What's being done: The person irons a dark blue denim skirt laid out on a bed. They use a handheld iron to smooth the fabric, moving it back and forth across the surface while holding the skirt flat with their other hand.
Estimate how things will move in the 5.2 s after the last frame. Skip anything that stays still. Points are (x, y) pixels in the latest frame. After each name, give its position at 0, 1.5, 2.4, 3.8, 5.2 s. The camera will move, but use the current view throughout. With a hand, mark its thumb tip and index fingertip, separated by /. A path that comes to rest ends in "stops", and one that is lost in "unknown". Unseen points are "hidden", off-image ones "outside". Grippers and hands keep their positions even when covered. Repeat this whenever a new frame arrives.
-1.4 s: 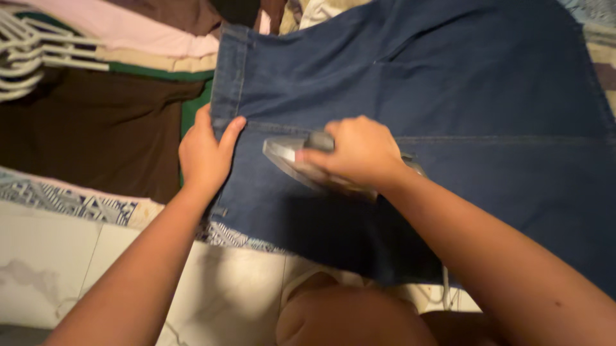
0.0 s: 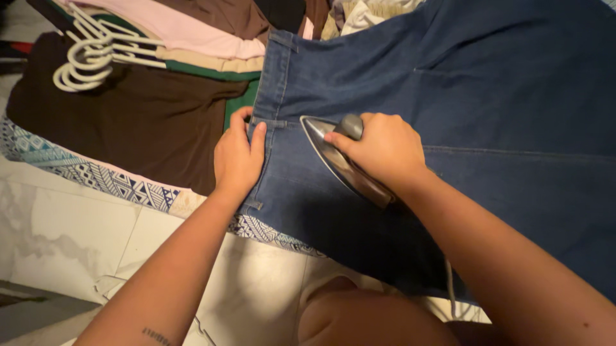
silver iron with gray handle: (356, 161) (430, 191) (431, 188) (470, 222) (454, 203)
left hand: (261, 126)/(250, 112) (350, 166)/(350, 151) (344, 165)/(352, 143) (374, 173)/(385, 161) (360, 163)/(366, 153)
right hand: (322, 145)/(358, 143) (404, 179)/(430, 174) (405, 172)/(433, 175) (443, 209)/(471, 204) (423, 183)/(451, 182)

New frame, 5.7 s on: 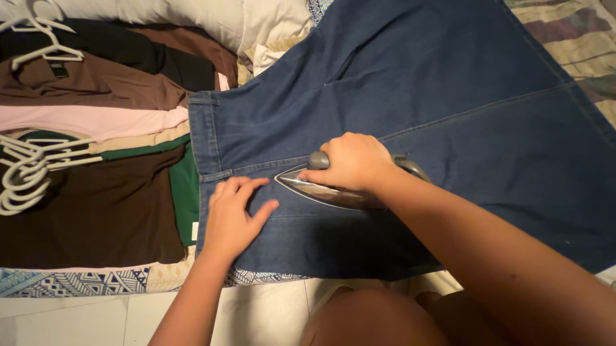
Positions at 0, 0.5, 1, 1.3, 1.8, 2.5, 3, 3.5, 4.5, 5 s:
silver iron with gray handle: (339, 184) (337, 185) (322, 191) (305, 184) (328, 185) (388, 161) (416, 190) (438, 185) (430, 169) (435, 173)
left hand: (268, 199)/(259, 184) (239, 187)/(238, 186) (206, 178)/(209, 191) (203, 179)/(209, 194) (216, 184)/(200, 180) (318, 193)/(316, 166) (323, 191)/(321, 165) (350, 188)/(357, 166) (451, 160)/(416, 130) (453, 162)/(455, 125)
right hand: (302, 181)/(329, 171) (300, 181)/(325, 173) (287, 198)/(313, 181) (267, 189)/(297, 171) (296, 190)/(321, 172) (357, 158)/(384, 152) (391, 182)/(417, 170) (409, 170)/(440, 166) (454, 114)/(439, 130) (556, 159)/(584, 136)

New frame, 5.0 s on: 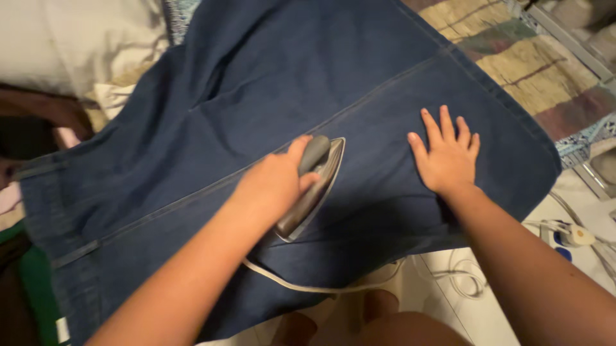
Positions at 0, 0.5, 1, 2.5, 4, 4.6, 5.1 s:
silver iron with gray handle: (303, 189) (309, 180) (294, 191) (340, 162) (338, 193) (374, 177) (422, 168)
left hand: (315, 174)/(306, 135) (316, 168)/(321, 133) (301, 179)/(303, 146) (346, 157)/(347, 108) (342, 189)/(356, 147) (381, 174)/(397, 132) (436, 159)/(452, 121)
right hand: (407, 139)/(422, 111) (411, 140)/(422, 116) (410, 141)/(423, 118) (450, 132)/(456, 111) (460, 129)/(455, 119) (497, 132)/(496, 118) (502, 134)/(500, 121)

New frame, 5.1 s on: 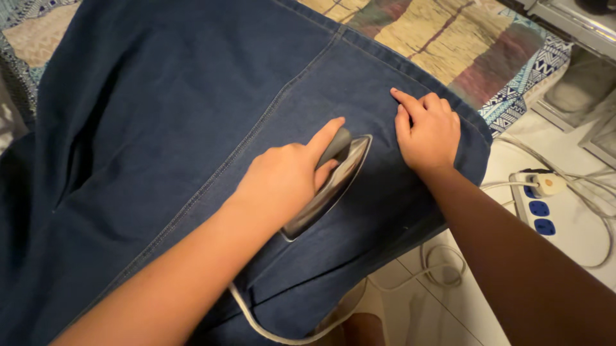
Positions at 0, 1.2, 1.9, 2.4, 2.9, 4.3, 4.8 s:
silver iron with gray handle: (321, 185) (294, 210) (238, 222) (299, 144) (272, 169) (342, 122) (378, 146)
left hand: (331, 170)/(333, 121) (300, 197)/(300, 144) (240, 206)/(237, 151) (304, 124)/(300, 74) (279, 146)/(275, 97) (280, 171)/(267, 132) (279, 171)/(266, 133)
right hand: (402, 110)/(395, 96) (408, 105)/(402, 96) (407, 102)/(401, 96) (409, 112)/(402, 105) (409, 110)/(402, 103) (314, 79)/(345, 66) (339, 122)/(374, 112)

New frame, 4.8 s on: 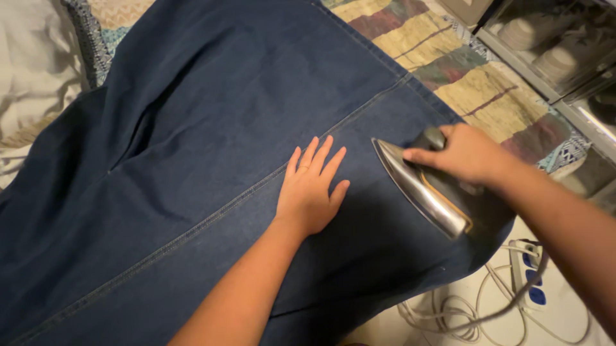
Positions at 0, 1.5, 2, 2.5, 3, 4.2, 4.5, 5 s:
silver iron with gray handle: (435, 183) (432, 139) (465, 179) (450, 145) (451, 186) (411, 186) (373, 209) (459, 171)
left hand: (346, 184)/(343, 149) (341, 184)/(350, 157) (339, 184)/(348, 156) (339, 184)/(348, 155) (339, 186)/(348, 155) (288, 147)/(296, 130) (263, 131)/(297, 131) (371, 212)/(359, 170)
right hand: (407, 154)/(435, 152) (408, 104)/(444, 109) (444, 144)/(479, 151) (428, 111)/(457, 112) (428, 162)/(451, 153) (378, 181)/(405, 174) (356, 226)/(381, 207) (428, 157)/(454, 155)

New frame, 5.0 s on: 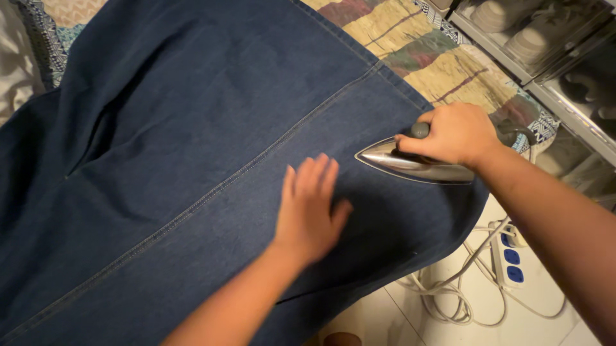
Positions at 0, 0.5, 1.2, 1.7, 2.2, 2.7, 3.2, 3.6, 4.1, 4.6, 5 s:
silver iron with gray handle: (428, 159) (395, 161) (387, 186) (394, 128) (400, 150) (401, 113) (396, 160) (362, 201) (277, 232) (339, 190) (243, 242)
left hand: (344, 204)/(331, 162) (302, 204)/(287, 163) (292, 202)/(280, 161) (292, 203)/(283, 163) (290, 206)/(282, 167) (289, 205)/(285, 168) (285, 205)/(281, 168) (230, 277)/(218, 226) (175, 253)/(183, 225) (163, 252)/(174, 225) (112, 248)/(139, 220)
right hand: (398, 146)/(423, 143) (362, 148)/(394, 142) (362, 188)/(393, 178) (368, 81)/(401, 94) (367, 123)/(401, 128) (377, 89)/(415, 89) (368, 145)/(395, 143) (331, 213)/(363, 191) (249, 259)/(282, 231) (303, 205)/(333, 184) (217, 261)/(245, 232)

